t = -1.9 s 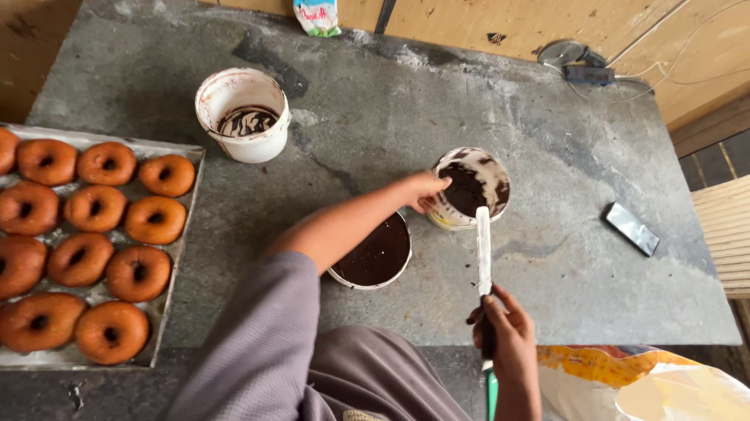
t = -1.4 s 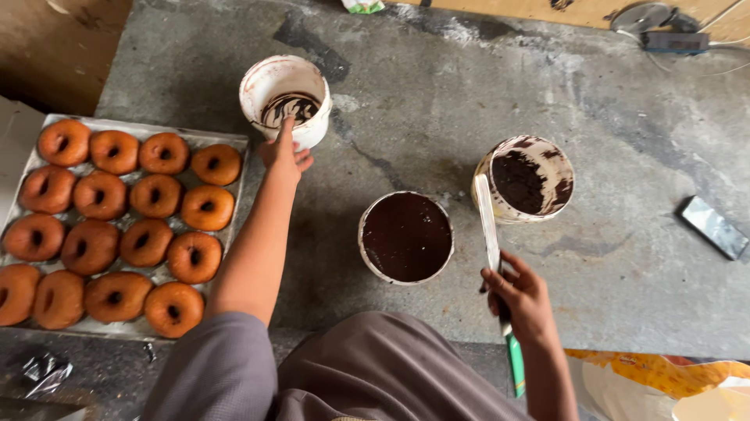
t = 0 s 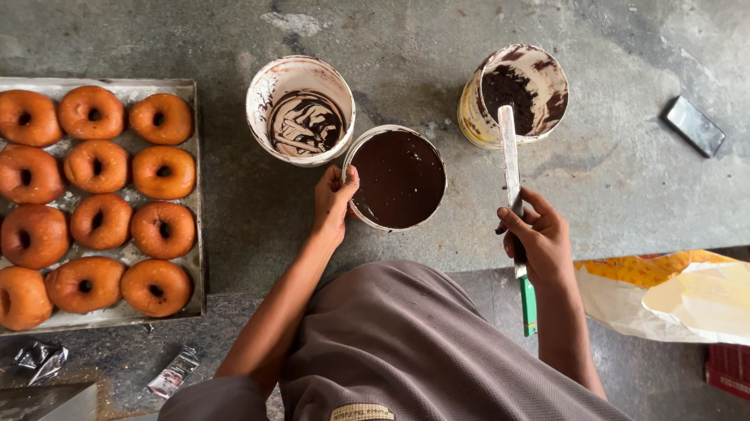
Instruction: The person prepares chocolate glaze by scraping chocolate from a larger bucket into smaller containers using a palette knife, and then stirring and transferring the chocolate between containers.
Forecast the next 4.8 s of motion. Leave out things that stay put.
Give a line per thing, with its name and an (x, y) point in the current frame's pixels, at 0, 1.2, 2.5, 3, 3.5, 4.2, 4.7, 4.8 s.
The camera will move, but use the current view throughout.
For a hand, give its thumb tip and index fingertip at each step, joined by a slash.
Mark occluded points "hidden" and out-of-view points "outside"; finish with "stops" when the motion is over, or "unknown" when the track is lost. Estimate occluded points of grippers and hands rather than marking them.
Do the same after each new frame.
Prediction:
palette knife with long green and black handle: (517, 222) (507, 207) outside (404, 81) (384, 94) (401, 79) outside outside
white plastic tub with chocolate-coated walls: (395, 178) (340, 17) outside outside outside outside outside outside
left hand: (355, 168)/(343, 188) outside/(230, 13) outside outside outside outside outside outside
right hand: (503, 212)/(508, 190) (493, 194)/(509, 165) (438, 5)/outside (403, 89)/(398, 52) (386, 110)/(376, 71) (406, 95)/(395, 58) (441, 9)/outside (441, 9)/outside

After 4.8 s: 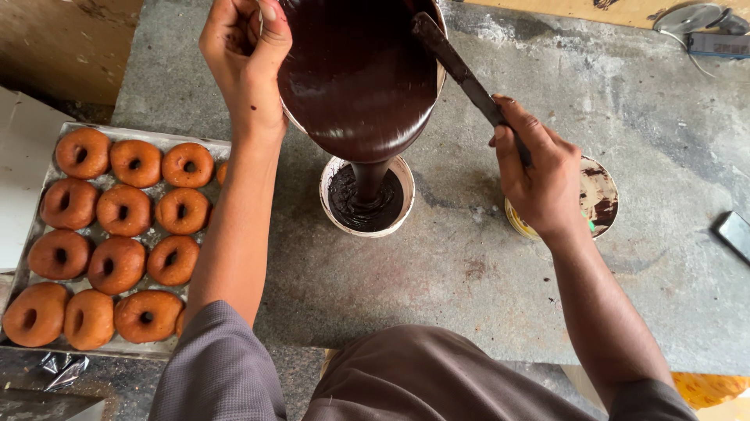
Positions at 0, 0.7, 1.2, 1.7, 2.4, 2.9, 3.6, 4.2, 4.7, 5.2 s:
palette knife with long green and black handle: (502, 123) (426, 181) (445, 235) (509, 254) (439, 187) (441, 229) (477, 245) (488, 265) (443, 248) (500, 269)
white plastic tub with chocolate-coated walls: (361, 66) (355, 53) (339, 79) (332, 100) (350, 79) (330, 72) (330, 107) (301, 128) (316, 119) (312, 128)
left hand: (279, 2)/(273, 23) (274, 6)/(262, 50) (260, 49)/(262, 93) (279, 74)/(264, 110) (291, 44)/(270, 77) (250, 55)/(267, 94) (253, 87)/(276, 112) (225, 125)/(256, 129) (245, 120)/(275, 135) (239, 133)/(271, 138)
right hand: (502, 131)/(503, 99) (430, 194)/(422, 162) (440, 234)/(417, 220) (486, 237)/(479, 217) (441, 193)/(430, 183) (436, 234)/(410, 212) (463, 245)/(456, 226) (474, 265)/(473, 238) (436, 251)/(431, 220) (490, 262)/(467, 234)

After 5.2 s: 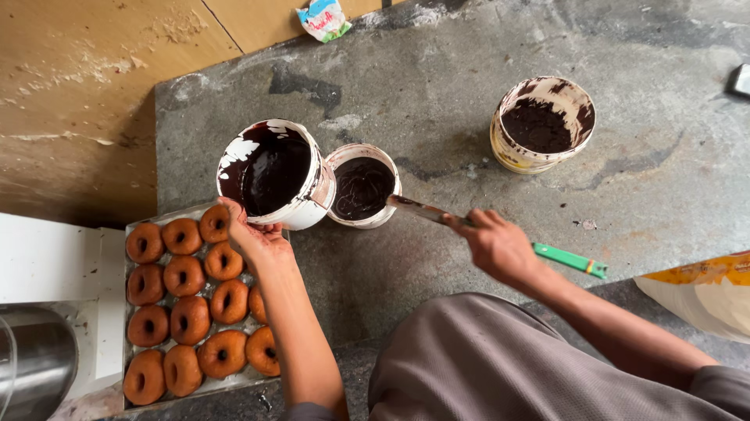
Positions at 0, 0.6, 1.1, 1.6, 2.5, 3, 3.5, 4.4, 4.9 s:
palette knife with long green and black handle: (486, 232) (400, 145) (396, 152) (373, 172) (441, 176) (418, 213) (470, 201) (568, 265) (608, 250)
white plastic tub with chocolate-coated walls: (275, 174) (329, 156) (321, 136) (310, 140) (282, 160) (270, 153) (326, 155) (450, 204) (443, 192)
left hand: (217, 197)/(247, 194) (262, 176)/(273, 164) (258, 155)/(276, 151) (248, 156)/(280, 161) (219, 183)/(245, 178) (211, 176)/(244, 193) (273, 165)/(285, 192) (436, 218)/(433, 230) (351, 221)/(357, 239)
right hand: (475, 229)/(443, 212) (395, 149)/(392, 112) (392, 153)/(401, 115) (370, 183)/(373, 149) (442, 196)/(434, 165) (423, 231)/(408, 201) (464, 212)/(452, 181) (567, 272)/(564, 251) (602, 258)/(600, 242)

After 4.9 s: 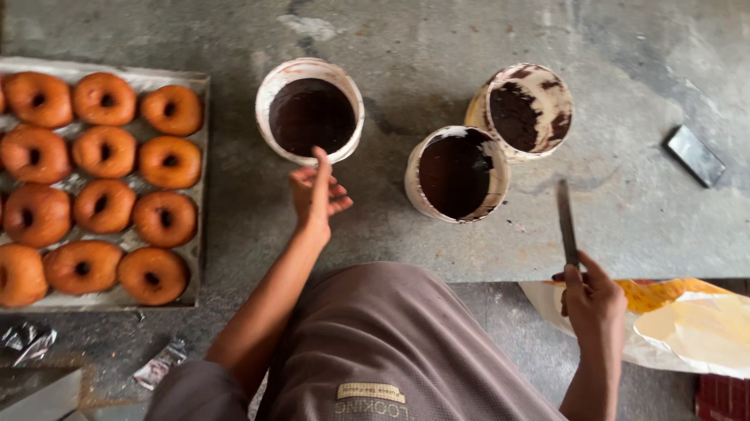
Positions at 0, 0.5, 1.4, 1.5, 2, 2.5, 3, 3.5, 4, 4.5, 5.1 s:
palette knife with long green and black handle: (573, 264) (486, 185) (437, 169) (423, 136) (442, 154) (428, 170) (430, 149) (428, 194) (435, 218) (622, 206) (575, 193)
white plastic tub with lightly smeared rim: (309, 112) (338, 140) (338, 152) (335, 152) (340, 156) stops
left hand: (322, 151)/(319, 170) (318, 135)/(299, 139) (289, 132)/(291, 158) (286, 134)/(292, 160) (290, 135)/(293, 163) (289, 139)/(293, 168) (291, 139)/(296, 160) (287, 134)/(294, 161) (288, 138)/(295, 159) (283, 142)/(269, 151) (452, 183)/(428, 175)
right hand: (566, 270)/(569, 253) (472, 172)/(466, 145) (373, 163)/(366, 145) (356, 158)/(357, 167) (383, 171)/(395, 169) (386, 176)/(393, 173) (391, 168)/(396, 166) (407, 188)/(378, 170) (416, 213)/(407, 195) (548, 191)/(526, 173) (498, 205)/(500, 207)

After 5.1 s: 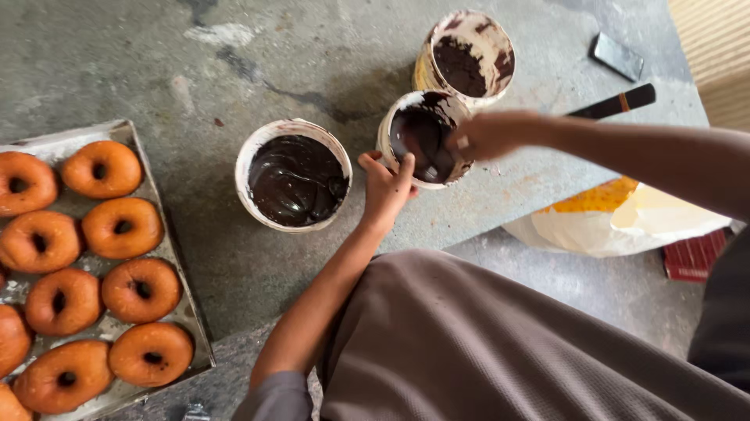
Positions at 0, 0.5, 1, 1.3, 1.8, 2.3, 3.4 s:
palette knife with long green and black handle: (527, 124) (518, 144) (531, 113) (525, 134) (531, 141) (503, 163) (512, 199)
left hand: (413, 159)/(386, 159) (409, 153)/(402, 164) (406, 157)/(397, 166) (409, 153)/(400, 159) (411, 152)/(401, 159) (407, 148)/(395, 152) (408, 156)/(394, 162)
right hand: (462, 161)/(463, 161) (472, 141)/(477, 135) (466, 125)/(458, 124) (485, 156)/(491, 161) (473, 143)/(471, 145) (464, 159)/(473, 162) (504, 184)/(493, 195)

